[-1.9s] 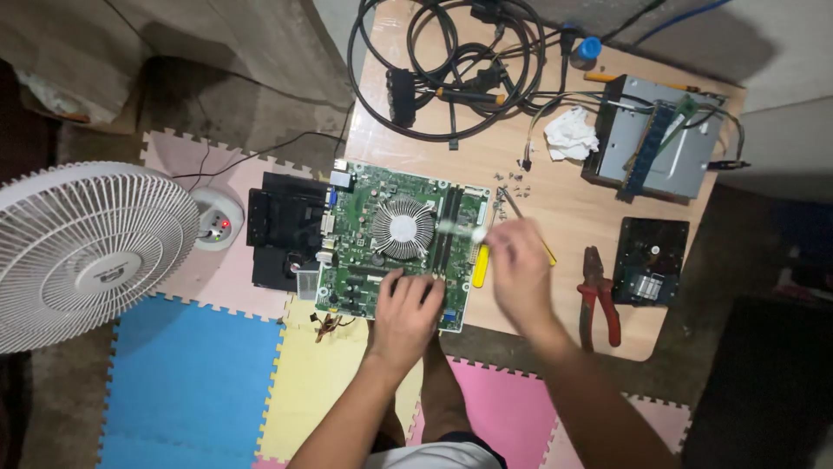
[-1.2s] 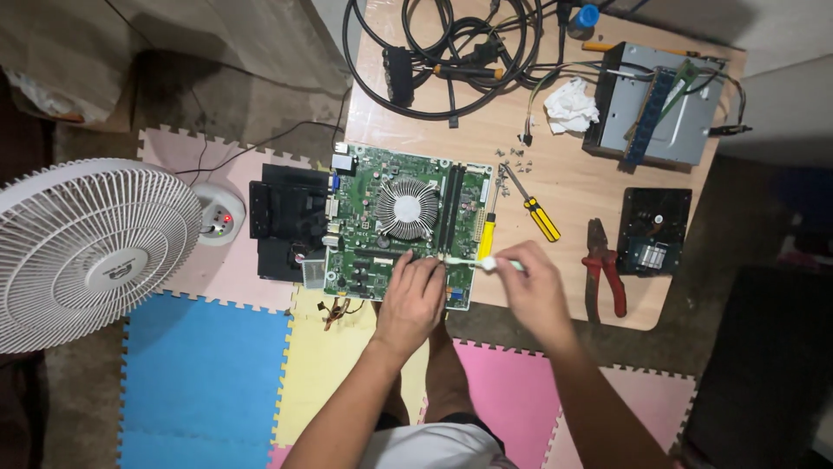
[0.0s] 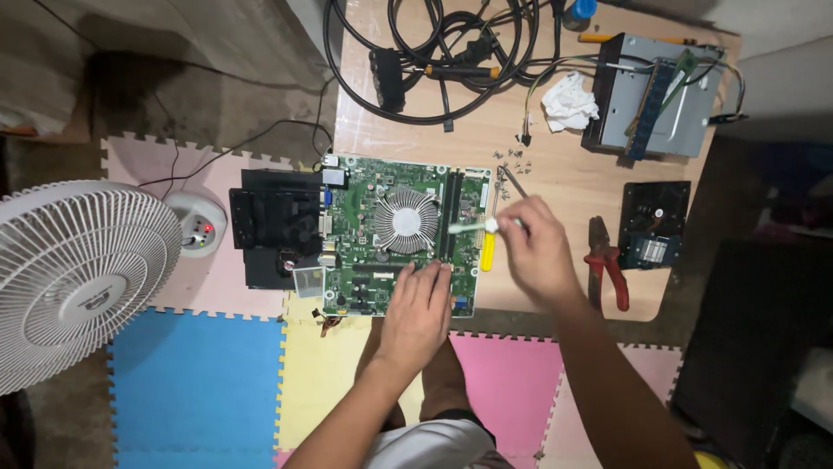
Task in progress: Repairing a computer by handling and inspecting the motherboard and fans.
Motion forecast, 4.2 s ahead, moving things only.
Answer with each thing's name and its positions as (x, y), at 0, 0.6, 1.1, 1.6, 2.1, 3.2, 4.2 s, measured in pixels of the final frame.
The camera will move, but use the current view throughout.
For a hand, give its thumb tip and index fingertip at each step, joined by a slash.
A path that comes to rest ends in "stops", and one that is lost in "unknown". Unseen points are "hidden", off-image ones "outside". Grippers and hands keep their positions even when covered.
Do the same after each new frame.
pale green toothbrush: (489, 225) (490, 196) (488, 209) (483, 192) (498, 183) (516, 169) (504, 177)
right hand: (503, 220)/(502, 223) (506, 190)/(502, 191) (503, 203)/(502, 204) (496, 180)/(496, 183) (511, 169)/(508, 172) (530, 163)/(530, 163) (517, 171)/(516, 169)

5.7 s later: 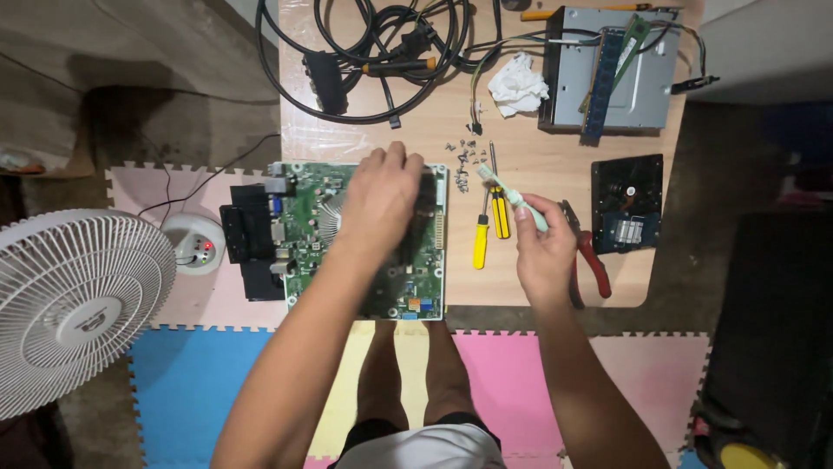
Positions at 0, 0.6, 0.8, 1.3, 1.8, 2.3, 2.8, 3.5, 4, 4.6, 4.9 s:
green motherboard with heatsink: (370, 242) (355, 243) (356, 245) (362, 250) (363, 250) (362, 251) (352, 282) (390, 369) (354, 302) (362, 324) (362, 325)
pale green toothbrush: (513, 197) (478, 189) (471, 185) (452, 185) (458, 183) (464, 197) (484, 241) (467, 219) (455, 203) stops
left hand: (403, 182)/(409, 169) (401, 171)/(396, 155) (402, 168)/(394, 162) (394, 164)/(389, 161) (265, 221)/(240, 206) (259, 229)/(283, 242) (230, 301)/(244, 288) (195, 401)/(245, 385) (213, 235)/(239, 232) (236, 239)/(269, 245) (249, 242)/(282, 251)
right hand: (519, 212)/(521, 198) (485, 201)/(485, 188) (481, 196)/(480, 184) (461, 193)/(462, 183) (470, 193)/(471, 182) (463, 214)/(468, 203) (471, 258)/(487, 244) (547, 331)/(523, 333) (459, 227)/(465, 211) (462, 223)/(466, 218) (463, 222)/(465, 215)

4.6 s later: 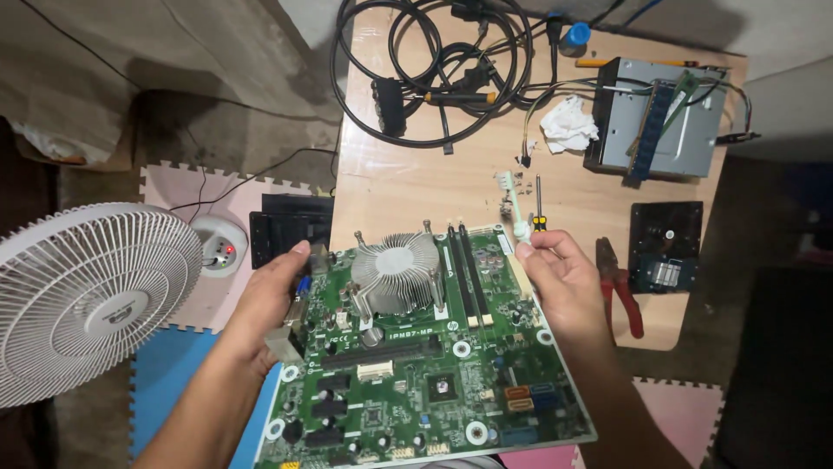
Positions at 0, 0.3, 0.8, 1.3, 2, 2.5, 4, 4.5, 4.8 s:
green motherboard with heatsink: (416, 341) (416, 342) (414, 338) (428, 350) (435, 348) (437, 359) (456, 364) (455, 364) (455, 355)
pale green toothbrush: (521, 227) (523, 226) (515, 235) (580, 218) (584, 222) (588, 204) (588, 237) (568, 250) (573, 242)
left hand: (301, 245)/(328, 254) (310, 250)/(338, 262) (320, 252)/(335, 256) (339, 275)/(351, 283) (343, 282)/(358, 285) (352, 288)/(363, 292) (367, 294)/(378, 297) (371, 296)/(382, 302) (370, 294)/(381, 305)
right hand: (525, 248)/(527, 244) (528, 247)/(528, 241) (521, 256)/(526, 248) (602, 235)/(595, 219) (597, 222)/(602, 217) (603, 201)/(605, 207) (598, 227)/(611, 233) (580, 239)/(589, 246) (589, 232)/(602, 245)

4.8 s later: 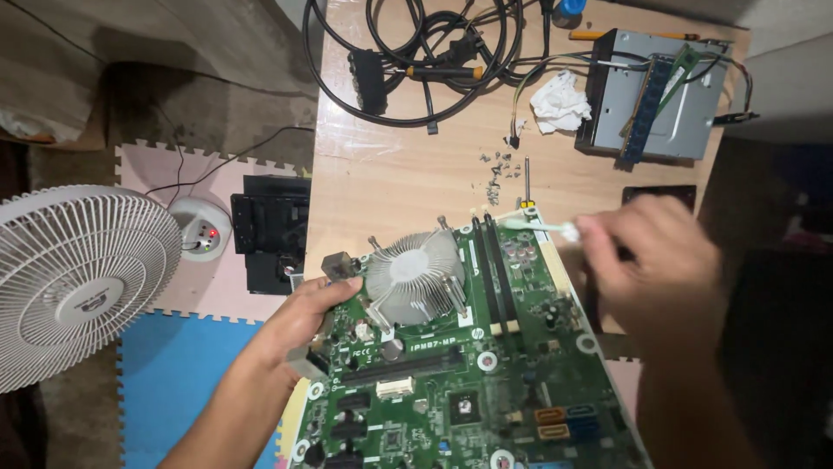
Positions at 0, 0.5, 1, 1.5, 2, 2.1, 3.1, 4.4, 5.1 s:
green motherboard with heatsink: (445, 345) (451, 342) (447, 338) (392, 311) (381, 327) (382, 326) (372, 333) (391, 239) (391, 247)
pale green toothbrush: (568, 231) (589, 217) (578, 202) (575, 235) (553, 280) (540, 277) (558, 260) (464, 230) (508, 278)
left hand: (358, 284)/(369, 295) (360, 285)/(370, 293) (357, 287)/(367, 295) (307, 281)/(312, 272) (279, 294)/(290, 283) (279, 294)/(291, 283) (264, 307)/(268, 291) (328, 190)/(311, 194) (311, 231)/(289, 216)
right hand: (584, 220)/(597, 233) (604, 206)/(617, 216) (596, 198)/(612, 209) (593, 228)/(588, 234) (565, 269)/(553, 282) (560, 263)/(551, 269) (577, 255)/(557, 271) (469, 241)/(472, 229) (515, 290)/(520, 268)

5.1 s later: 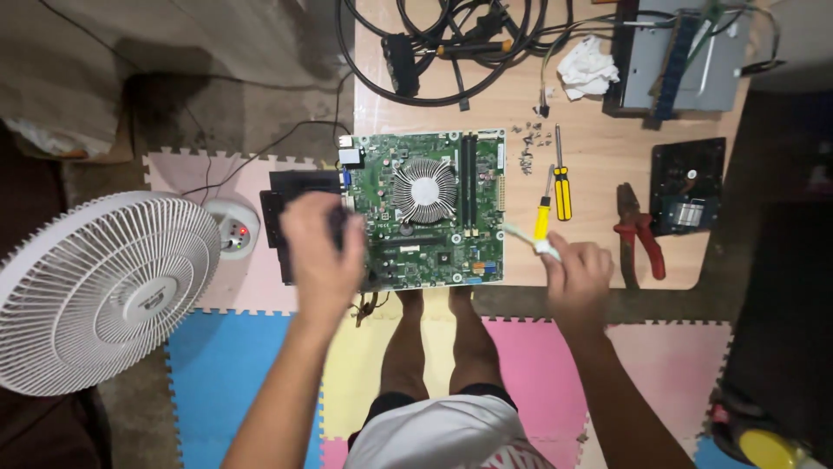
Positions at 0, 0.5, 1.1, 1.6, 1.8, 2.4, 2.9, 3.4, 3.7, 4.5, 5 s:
square black case fan: hidden hidden hidden hidden hidden (313, 252) (313, 252) (313, 252) (340, 234) (292, 342) (468, 324)
left hand: (348, 210)/(326, 197) (465, 216)/(412, 152) (626, 248)/(633, 198) (441, 366)/(431, 343) (371, 401)/(356, 377) (305, 370)/(293, 356) (323, 329)/(315, 320) (333, 283)/(329, 275) (319, 255)/(329, 248) (255, 356)/(252, 339) (369, 363)/(367, 358)
right hand: (548, 258)/(552, 235) (543, 258)/(557, 230) (641, 247)/(649, 224) (442, 371)/(435, 360) (373, 394)/(366, 384) (362, 306)/(338, 268) (388, 302)/(359, 268) (353, 240)/(358, 221) (366, 222)/(371, 217) (329, 321)/(327, 306) (521, 293)/(515, 272)

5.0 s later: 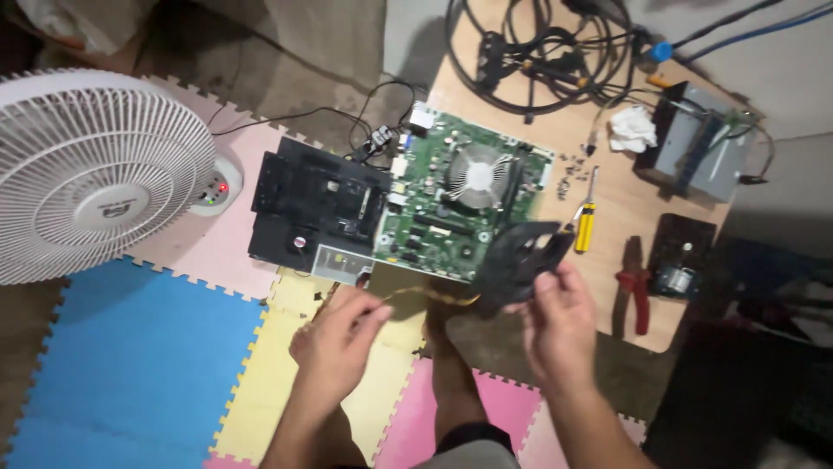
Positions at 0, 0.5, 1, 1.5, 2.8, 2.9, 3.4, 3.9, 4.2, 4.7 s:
square black case fan: (521, 267) (695, 197) (640, 201) (398, 293) (189, 316) (183, 319) (147, 303) (354, 242) (474, 217) (503, 212)
black CPU fan with round sticker: (299, 242) (299, 242) (299, 242) (299, 242) (286, 246) (273, 248) (290, 289) (465, 261) (533, 245) (551, 245)
left hand: (380, 303)/(374, 301) (606, 286)/(600, 273) (512, 265)/(509, 252) (363, 337)/(360, 305) (205, 335)/(196, 332) (202, 338)/(194, 334) (155, 331)/(141, 321) (334, 276)/(309, 252) (440, 251)/(414, 226) (468, 241)/(446, 213)
right hand: (543, 275)/(540, 258) (656, 222)/(619, 208) (654, 221)/(646, 204) (470, 284)/(463, 268) (267, 282)/(265, 264) (253, 279)/(247, 263) (286, 288)/(300, 282) (499, 268)/(504, 251) (581, 251)/(583, 241) (593, 242)/(595, 231)

